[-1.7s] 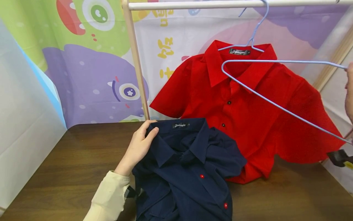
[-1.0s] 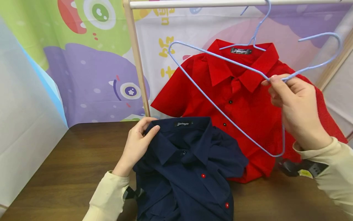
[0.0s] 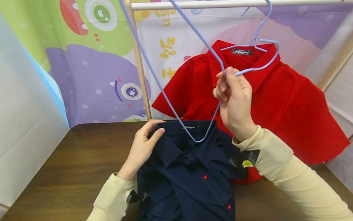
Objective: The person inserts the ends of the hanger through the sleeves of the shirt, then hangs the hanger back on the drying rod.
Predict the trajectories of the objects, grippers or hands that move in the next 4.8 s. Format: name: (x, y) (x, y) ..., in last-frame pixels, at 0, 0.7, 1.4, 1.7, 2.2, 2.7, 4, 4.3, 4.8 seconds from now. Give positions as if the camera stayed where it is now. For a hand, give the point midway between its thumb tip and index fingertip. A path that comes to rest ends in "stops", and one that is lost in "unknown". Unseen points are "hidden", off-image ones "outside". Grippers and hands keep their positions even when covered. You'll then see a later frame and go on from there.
light blue wire hanger: (223, 69) (197, 100) (210, 101) (213, 106) (221, 111) (223, 115) (211, 127) (199, 132) (194, 128)
left hand: (164, 125) (156, 122) (141, 120) (139, 121) (129, 124) (129, 125) (157, 124) (165, 129) (167, 136)
right hand: (220, 75) (196, 100) (206, 97) (210, 101) (217, 102) (222, 107) (207, 119) (194, 125) (190, 120)

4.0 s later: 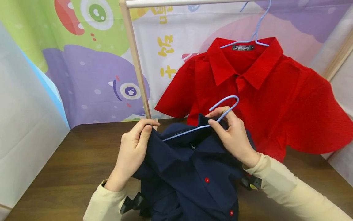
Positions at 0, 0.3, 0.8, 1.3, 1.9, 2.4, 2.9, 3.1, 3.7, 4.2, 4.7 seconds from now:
light blue wire hanger: (210, 125) (197, 131) (192, 127) (189, 118) (180, 109) (179, 106) (185, 121) (185, 122) (182, 112) (187, 114) (196, 100)
navy shirt with red buttons: (190, 172) (191, 174) (190, 173) (185, 171) (185, 169) (181, 165) (180, 168) (180, 169) (178, 165) (180, 166) (184, 159)
left hand: (155, 124) (164, 128) (166, 136) (154, 125) (149, 123) (145, 120) (142, 126) (141, 127) (139, 122) (147, 123) (143, 120)
right hand: (206, 117) (193, 124) (188, 119) (194, 116) (205, 108) (205, 107) (204, 121) (204, 131) (198, 114) (197, 119) (205, 108)

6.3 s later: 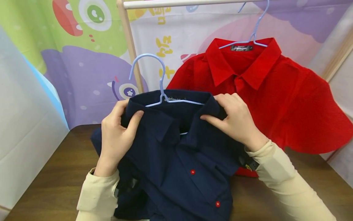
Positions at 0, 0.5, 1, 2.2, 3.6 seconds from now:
light blue wire hanger: (163, 97) (172, 105) (173, 99) (173, 94) (224, 46)
navy shirt with red buttons: (174, 158) (176, 162) (176, 161) (177, 159) (219, 136)
left hand: (140, 108) (145, 117) (135, 116) (134, 114) (176, 65)
right hand: (202, 110) (209, 114) (210, 116) (229, 113) (297, 92)

